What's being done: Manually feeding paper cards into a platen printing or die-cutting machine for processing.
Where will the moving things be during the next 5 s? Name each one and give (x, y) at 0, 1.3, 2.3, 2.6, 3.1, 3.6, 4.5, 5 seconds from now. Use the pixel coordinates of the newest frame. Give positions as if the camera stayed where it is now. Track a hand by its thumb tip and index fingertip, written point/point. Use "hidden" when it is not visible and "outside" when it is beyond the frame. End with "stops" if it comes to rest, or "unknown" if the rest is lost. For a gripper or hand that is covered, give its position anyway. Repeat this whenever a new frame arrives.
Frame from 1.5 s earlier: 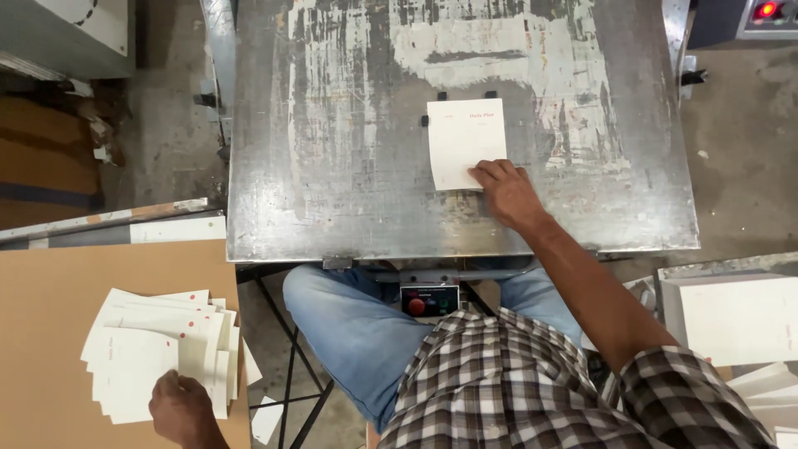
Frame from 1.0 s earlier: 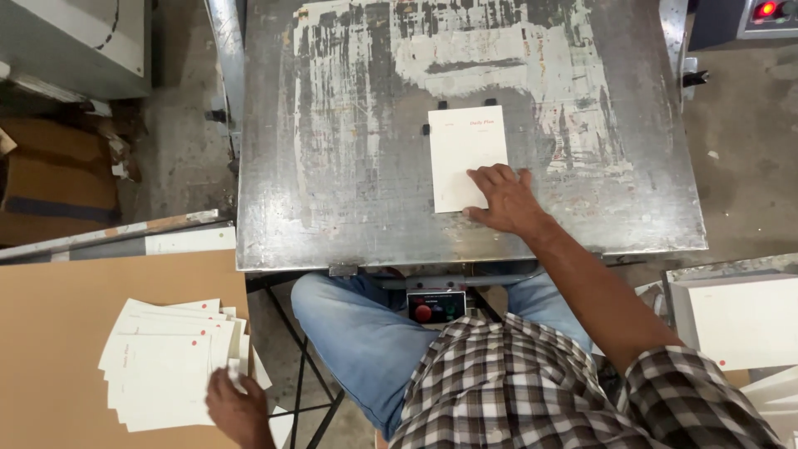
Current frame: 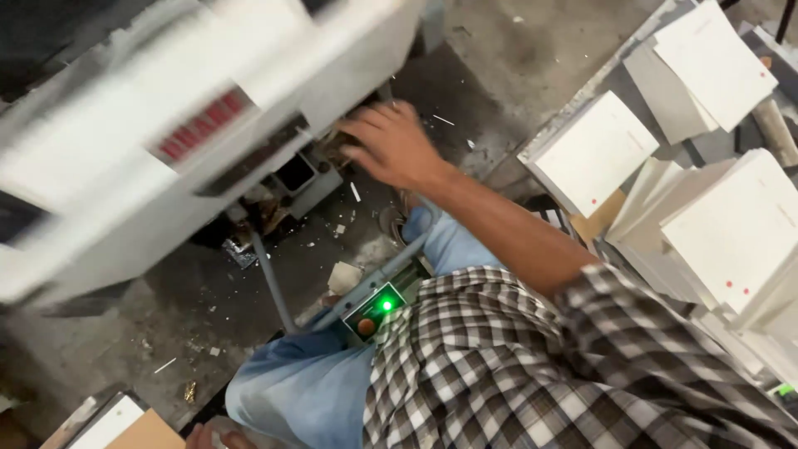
white printed card: hidden hidden (173, 296) outside outside outside stops
white printed card: (595, 152) (610, 151) (360, 126) (308, 184) (283, 190) (287, 193) (210, 77) hidden
white printed card: hidden hidden (597, 163) (597, 163) (597, 163) (597, 163) (597, 163) (602, 147)
left hand: (220, 429)/(208, 426) (263, 336)/(255, 321) (221, 283)/(225, 264) outside outside outside (232, 448)/(215, 445) (221, 425)/(214, 423)
right hand: (350, 154)/(346, 128) (586, 201)/(584, 183) (418, 163)/(400, 146) (361, 210)/(336, 197) (341, 210)/(315, 201) (337, 224)/(314, 201) (312, 150)/(308, 112) (551, 202)/(583, 163)

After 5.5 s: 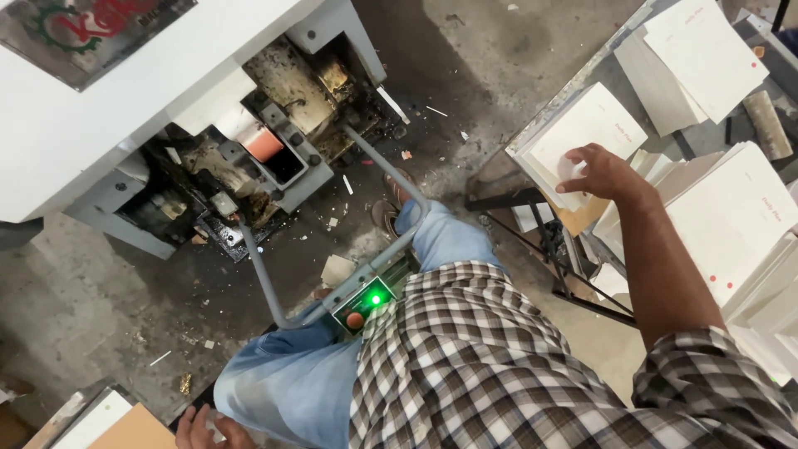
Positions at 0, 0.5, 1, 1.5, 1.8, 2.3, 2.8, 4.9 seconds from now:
white printed card: hidden hidden (246, 189) (151, 292) outside outside outside outside
white printed card: (586, 137) (583, 131) (609, 111) (335, 143) (287, 183) (274, 182) (279, 183) hidden
white printed card: hidden hidden (556, 162) (556, 162) (556, 162) (556, 162) (556, 162) (589, 129)
left hand: (214, 415)/(205, 409) (227, 319)/(219, 302) (300, 223)/(286, 199) (200, 303)/(201, 277) outside outside outside (220, 423)/(208, 416)
right hand: (559, 190)/(569, 158) (562, 183)/(567, 156) (611, 141)/(608, 137) (391, 173)/(369, 156) (338, 212)/(309, 202) (322, 205)/(297, 198) (315, 225)/(295, 193) (563, 180)/(569, 149)

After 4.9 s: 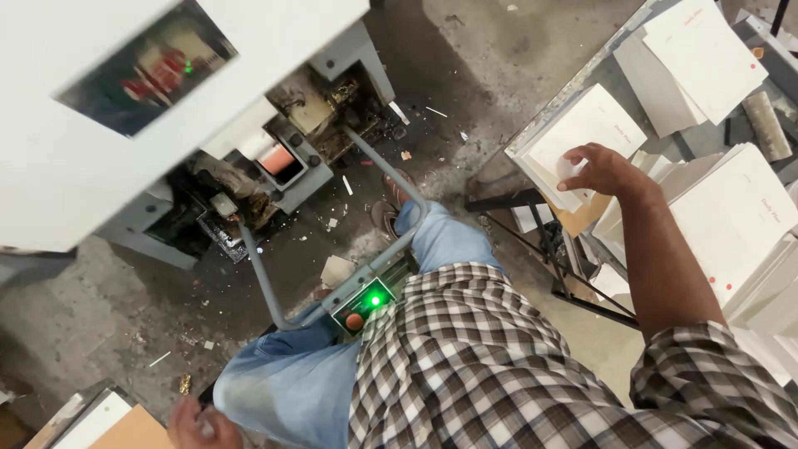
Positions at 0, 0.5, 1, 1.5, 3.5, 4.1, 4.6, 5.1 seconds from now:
white printed card: hidden (243, 148) (272, 183) outside hidden hidden hidden outside
white printed card: (586, 140) (599, 136) (567, 75) (273, 203) hidden hidden hidden (215, 183)
white printed card: hidden hidden (582, 152) (582, 152) (582, 152) (597, 134) (601, 135) (618, 109)
left hand: (218, 428)/(207, 421) (292, 212)/(276, 196) (288, 222)/(285, 205) outside unknown
right hand: (561, 188)/(568, 158) (583, 182)/(580, 163) (595, 105)/(589, 93) (352, 225)/(321, 207) (425, 172)/(425, 151) (563, 185)/(577, 157) (579, 182)/(580, 161) (620, 146)/(614, 143)

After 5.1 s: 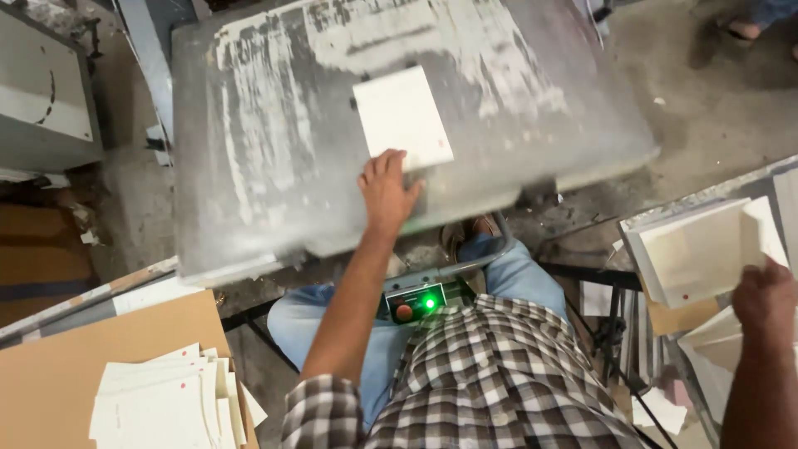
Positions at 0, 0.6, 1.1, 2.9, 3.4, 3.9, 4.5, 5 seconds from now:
white printed card: (401, 120) (376, 176) (91, 417) hidden hidden hidden (164, 421) (164, 421)
white printed card: (763, 237) (503, 126) (407, 153) hidden hidden hidden (428, 111) (423, 163)
white printed card: (696, 258) (696, 258) (696, 258) (696, 258) (741, 262) (734, 269) (741, 265) (649, 122)
left hand: (420, 178)/(409, 156) (366, 202)/(375, 187) (94, 448)/(106, 444) unknown
right hand: (747, 273)/(741, 267) (530, 179)/(515, 160) (438, 193)/(419, 175) (510, 167)/(516, 145) (659, 295)/(705, 271) (681, 301)/(699, 278) (714, 299)/(714, 279) (660, 206)/(657, 190)

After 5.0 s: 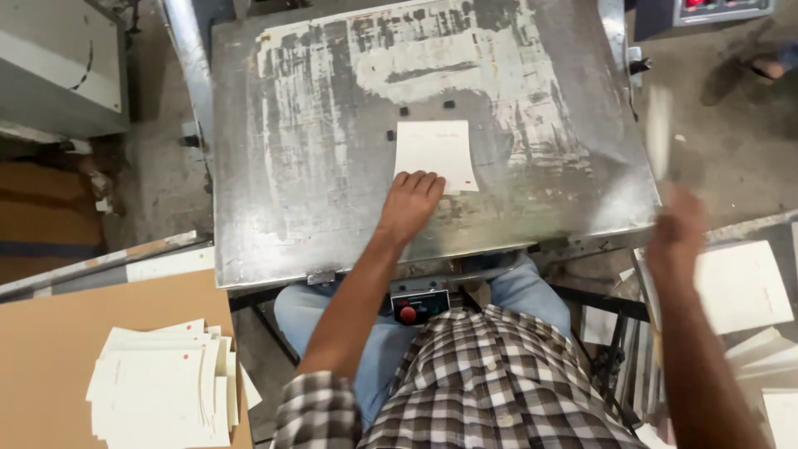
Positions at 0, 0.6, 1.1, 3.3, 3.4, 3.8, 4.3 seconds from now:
white printed card: (434, 156) (62, 400) (145, 412) hidden hidden hidden (145, 381)
white printed card: (657, 135) (434, 155) (431, 155) hidden hidden hidden (426, 148)
white printed card: (736, 287) (736, 287) (736, 287) (727, 281) (727, 282) (736, 287) (794, 257)
left hand: (428, 196)/(435, 181) (115, 419)/(116, 408) (191, 417)/(176, 407) unknown
right hand: (661, 217)/(659, 202) (463, 196)/(442, 178) (453, 197)/(435, 179) (669, 311)/(692, 292) (672, 313)/(693, 291) (683, 317)/(694, 299) (767, 297)/(763, 290)

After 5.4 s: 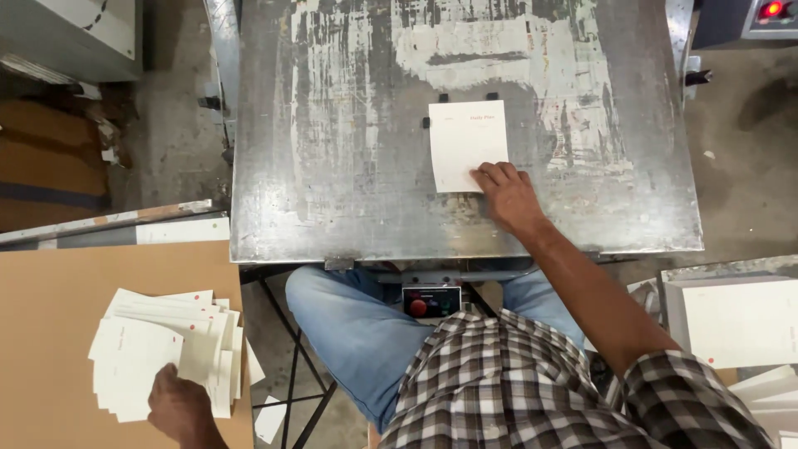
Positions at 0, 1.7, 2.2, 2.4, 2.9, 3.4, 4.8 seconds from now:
white printed card: (137, 368) hidden hidden hidden hidden (168, 353) hidden
white printed card: (469, 146) hidden hidden hidden hidden (480, 132) (150, 360)
white printed card: (746, 324) (746, 324) (775, 317) (768, 318) (769, 322) outside (469, 144)
right hand: (493, 195)/(477, 173) (629, 238)/(650, 222) (690, 333)/(733, 318) (698, 337)/(726, 317) (708, 344)/(718, 329) (796, 328)/(795, 326) (488, 195)/(476, 170)

